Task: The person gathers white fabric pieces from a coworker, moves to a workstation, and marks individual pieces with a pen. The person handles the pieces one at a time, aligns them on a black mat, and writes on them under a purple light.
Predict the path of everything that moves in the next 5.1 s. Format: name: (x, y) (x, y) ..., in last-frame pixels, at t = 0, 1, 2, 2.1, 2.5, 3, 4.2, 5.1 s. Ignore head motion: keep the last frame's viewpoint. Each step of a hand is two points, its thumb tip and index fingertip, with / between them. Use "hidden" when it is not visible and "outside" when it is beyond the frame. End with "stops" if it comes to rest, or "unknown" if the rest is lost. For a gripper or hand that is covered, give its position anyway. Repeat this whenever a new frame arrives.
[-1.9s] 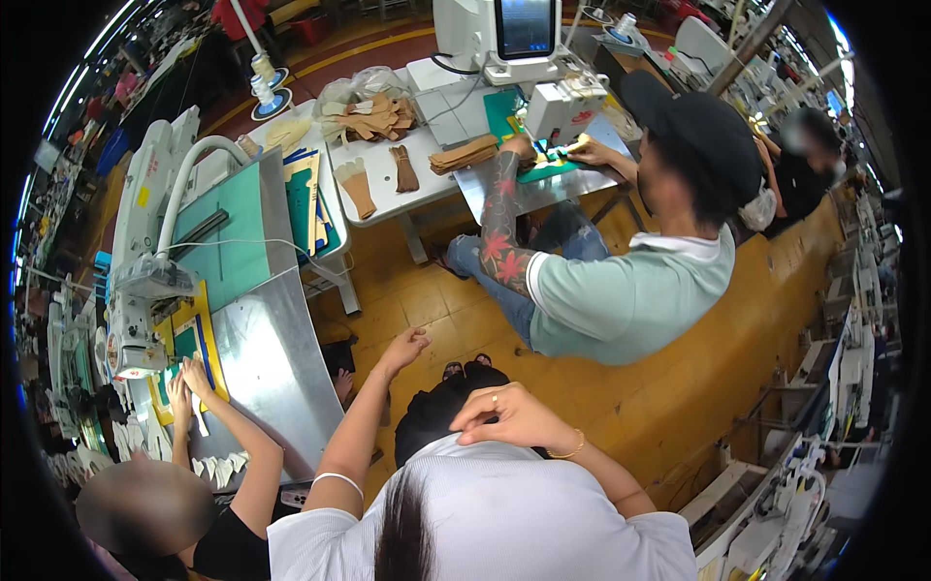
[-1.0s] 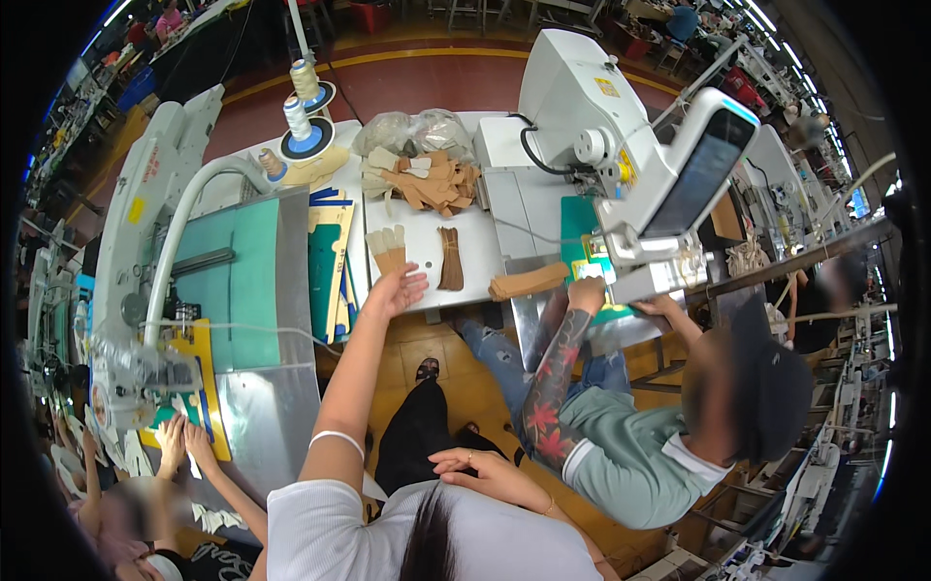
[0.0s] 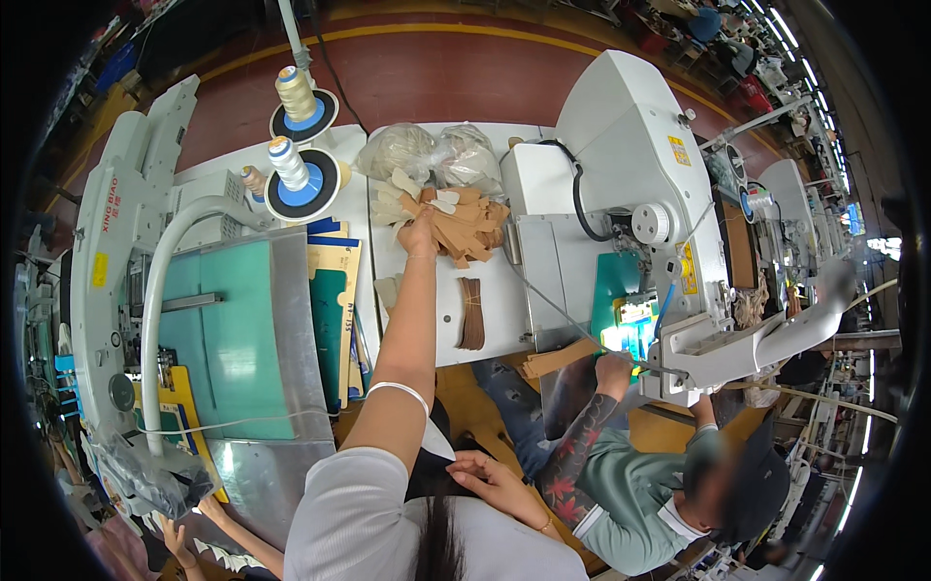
bundle of tan and white fabric strips: (449, 221) (447, 361) (505, 426) (512, 432) (487, 465) (474, 522) (422, 538) (446, 558)
left hand: (429, 205)/(414, 205) (427, 360)/(424, 327) (482, 409)/(475, 377) (482, 413)/(471, 377) (463, 437)/(469, 431) (445, 494)/(450, 488) (424, 534)/(411, 515) (435, 557)/(466, 553)
right hand: (456, 475)/(451, 455) (471, 474)/(467, 456) (496, 461)/(498, 441) (495, 475)/(495, 457) (497, 529)/(494, 513) (504, 519)/(505, 507) (515, 555)/(519, 537) (465, 557)/(462, 542)

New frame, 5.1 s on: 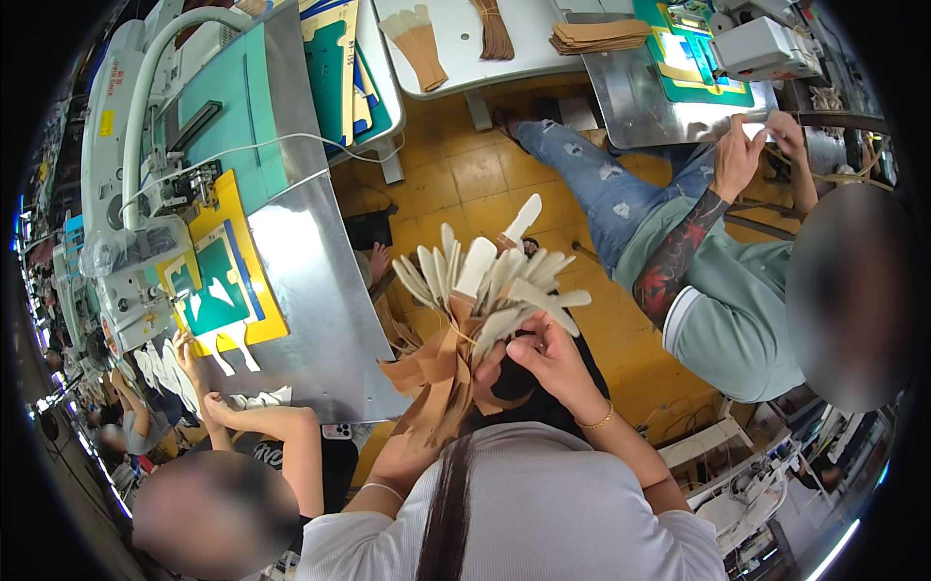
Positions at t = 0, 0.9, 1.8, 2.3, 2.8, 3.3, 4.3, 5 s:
bundle of tan and white fabric strips: (470, 324) (533, 315) (503, 283) (460, 266) (475, 261) (465, 274) (467, 268) (469, 259)
left hand: (461, 336)/(508, 325) (518, 342)/(538, 332) (490, 275)/(497, 268) (458, 262)/(460, 256) (475, 257)/(479, 254) (465, 268)/(469, 264) (466, 268)/(474, 263) (469, 263)/(475, 254)
right hand: (510, 342)/(508, 318) (549, 342)/(532, 310) (529, 298)/(532, 272) (544, 304)/(550, 289) (556, 285)/(560, 275) (585, 308)/(589, 307) (573, 296)/(578, 291) (575, 292)/(579, 290)

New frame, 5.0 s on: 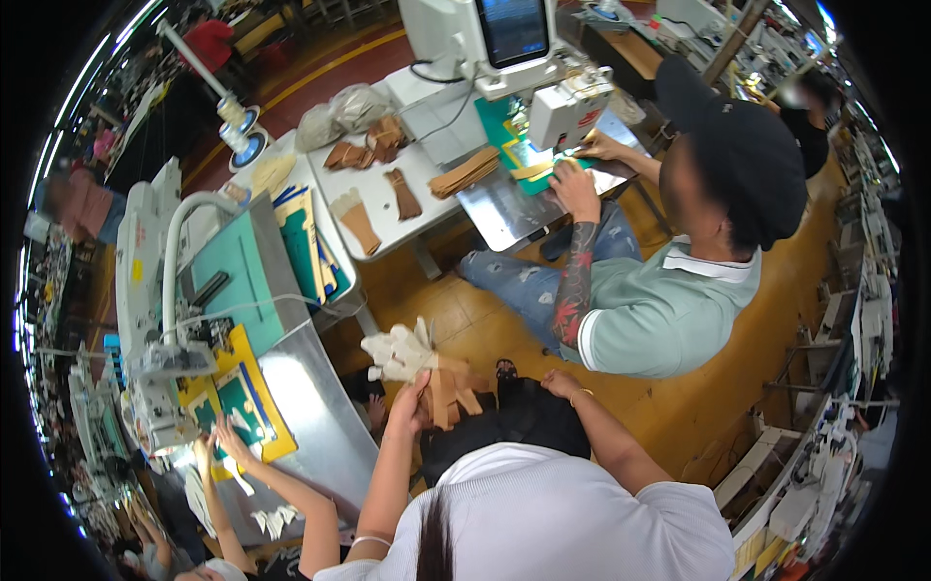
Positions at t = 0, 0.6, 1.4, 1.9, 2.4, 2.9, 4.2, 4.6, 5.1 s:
bundle of tan and white fabric strips: (428, 370) (440, 357) (447, 362) (432, 359) (443, 364) (451, 359) (464, 384) (448, 367) (440, 382)
left hand: (426, 371)/(433, 367) (442, 372)/(446, 361) (444, 374)/(438, 352) (456, 387)/(441, 359) (459, 392)/(454, 374) (465, 400)/(449, 371) (464, 407)/(458, 384) (465, 392)/(459, 377) (439, 382)/(453, 383)
right hand: (539, 382)/(543, 380) (545, 379)/(550, 375) (519, 355)/(521, 348) (486, 380)/(484, 363) (474, 382)/(470, 369) (496, 359)/(495, 339) (520, 350)/(515, 346) (504, 359)/(496, 346) (472, 409)/(468, 396)

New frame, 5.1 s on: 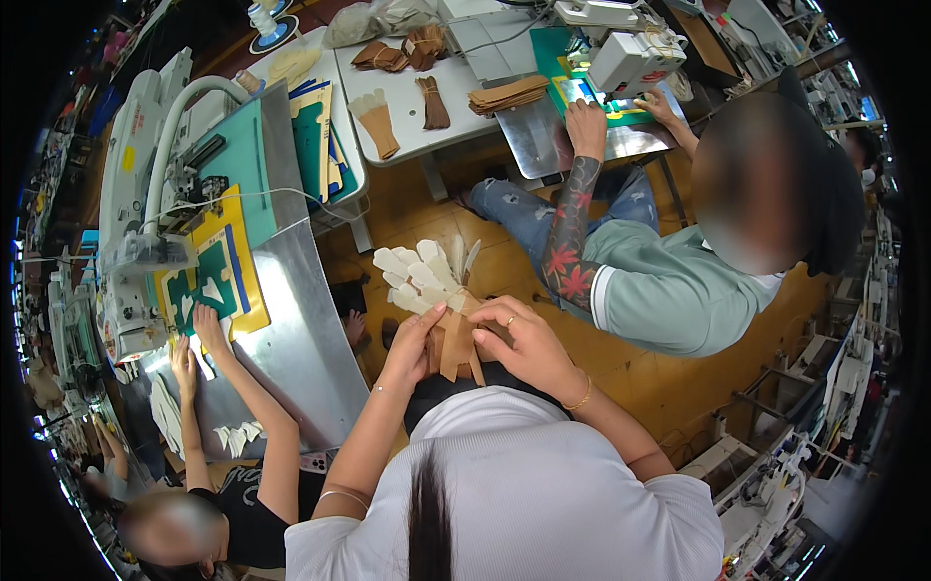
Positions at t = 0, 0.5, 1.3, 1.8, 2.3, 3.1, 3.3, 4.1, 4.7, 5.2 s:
bundle of tan and white fabric strips: (444, 302) (438, 312) (431, 311) (428, 309) (429, 306) (421, 285) (421, 286) (446, 299) (461, 293) (421, 320)
left hand: (439, 303)/(453, 307) (433, 306)/(449, 310) (429, 306)/(444, 307) (426, 304)/(442, 308) (428, 305)/(444, 308) (427, 297)/(433, 291) (429, 295)/(434, 289) (464, 323)/(461, 313) (463, 312)/(464, 300) (429, 326)/(428, 313)
right hand: (479, 335)/(477, 321) (471, 330)/(468, 314) (457, 347)/(454, 329) (454, 349)/(449, 330) (457, 351)/(452, 332) (467, 364)/(459, 345) (468, 367)/(459, 350) (467, 341)/(484, 332) (504, 344)/(528, 348) (467, 378)/(479, 382)

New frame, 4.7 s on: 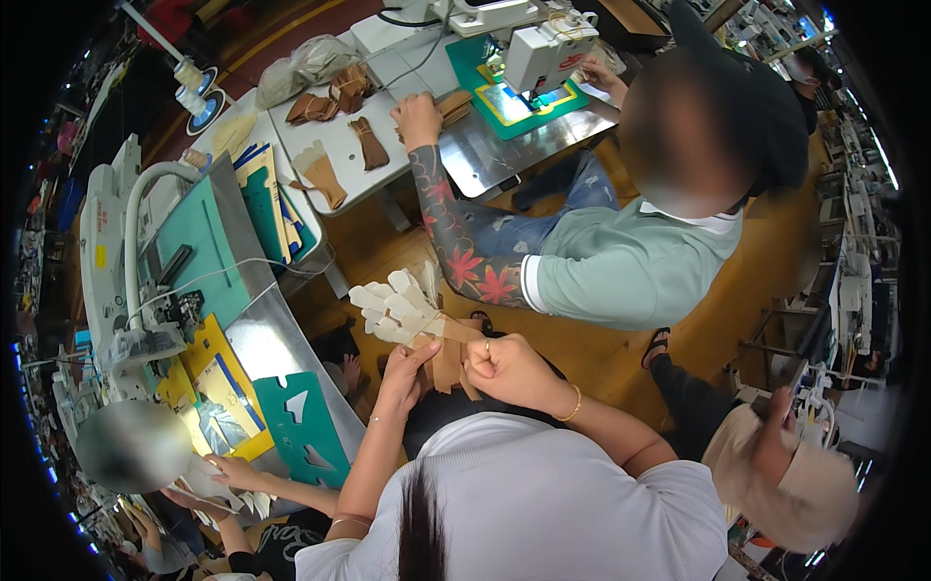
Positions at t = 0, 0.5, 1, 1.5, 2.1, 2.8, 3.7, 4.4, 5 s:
bundle of tan and white fabric strips: (426, 327) (399, 358) (408, 362) (396, 353) (416, 339) (449, 362) (463, 440) (460, 492) (484, 520)
left hand: (436, 342)/(436, 330) (409, 362)/(407, 349) (415, 367)/(414, 354) (407, 359)/(407, 348) (424, 349)/(423, 339) (446, 365)/(444, 356) (464, 437)/(463, 423) (466, 486)/(455, 476) (486, 512)/(478, 507)
right hand: (473, 369)/(496, 368) (451, 405)/(463, 406) (453, 418)/(463, 419) (452, 397)/(462, 394) (453, 393)/(462, 391) (510, 393)/(518, 388) (526, 438)/(531, 434) (508, 478)/(508, 473) (500, 501)/(493, 500)

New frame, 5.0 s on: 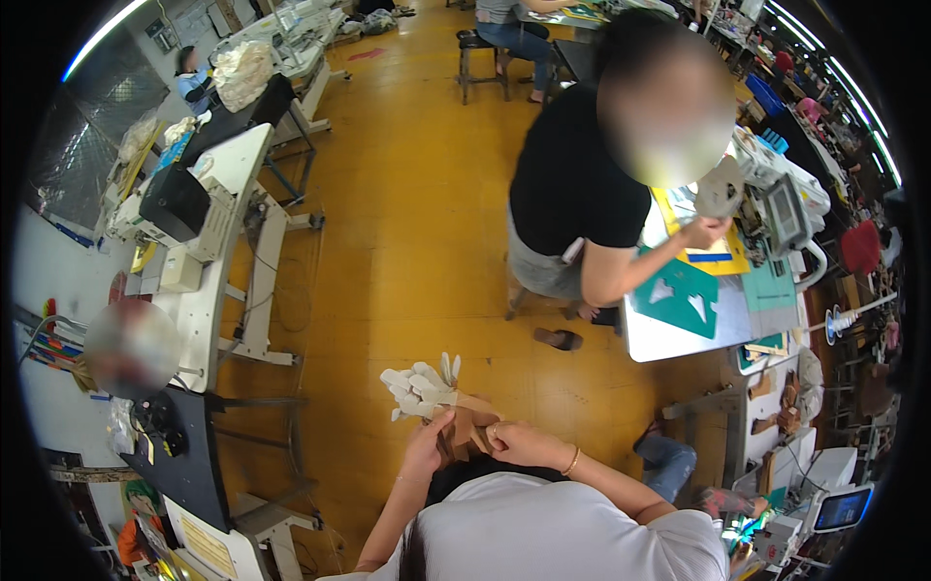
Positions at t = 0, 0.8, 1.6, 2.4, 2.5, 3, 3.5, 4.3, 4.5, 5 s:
bundle of tan and white fabric strips: (444, 405) (348, 245) (367, 91) (343, 50) (349, 43) (385, 10) (392, 1) outside outside outside
left hand: (449, 412)/(449, 401) (352, 250)/(357, 250) (370, 98)/(374, 102) (347, 55)/(349, 60) (352, 47)/(354, 52) (386, 9)/(389, 15) outside/(396, 3) outside outside outside
right hand: (494, 449)/(505, 444) (377, 261)/(388, 257) (379, 92)/(388, 90) (357, 44)/(366, 40) (359, 39)/(368, 35) (395, 7)/(401, 4) outside outside outside outside

